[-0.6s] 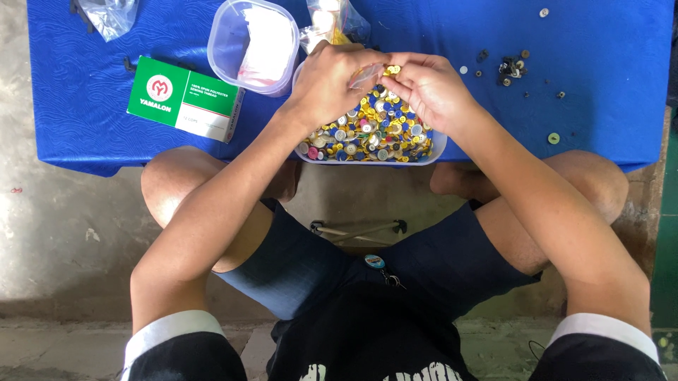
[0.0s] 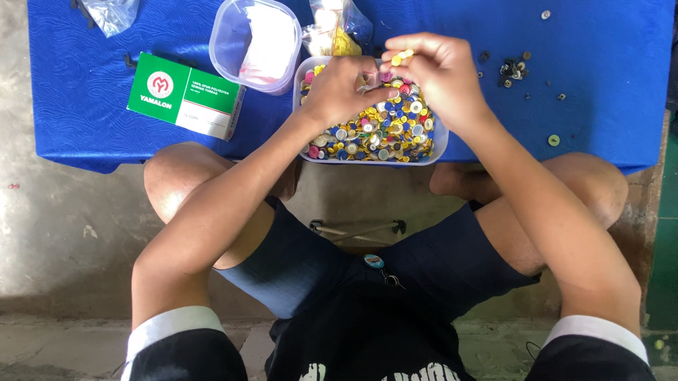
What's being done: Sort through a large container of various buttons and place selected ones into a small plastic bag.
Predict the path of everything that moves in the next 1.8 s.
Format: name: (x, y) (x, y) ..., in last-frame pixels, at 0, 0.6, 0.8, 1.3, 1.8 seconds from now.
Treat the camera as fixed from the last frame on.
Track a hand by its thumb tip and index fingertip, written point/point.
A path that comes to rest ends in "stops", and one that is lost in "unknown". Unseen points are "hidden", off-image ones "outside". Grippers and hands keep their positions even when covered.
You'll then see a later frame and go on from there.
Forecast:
small clear plastic bag: (368, 80) (372, 80) (370, 78) (380, 70) (361, 63)
bunch of yellow buttons: (402, 56) (377, 70) (377, 72) (376, 76) hidden
left hand: (397, 91)/(372, 90) (396, 87)/(397, 76) (395, 88)/(396, 76) (400, 87)/(402, 85) (375, 70)/(357, 78)
right hand: (408, 58)/(385, 44) (380, 71)/(373, 50) (373, 77)/(374, 57) (395, 54)/(396, 62) (384, 117)/(366, 111)

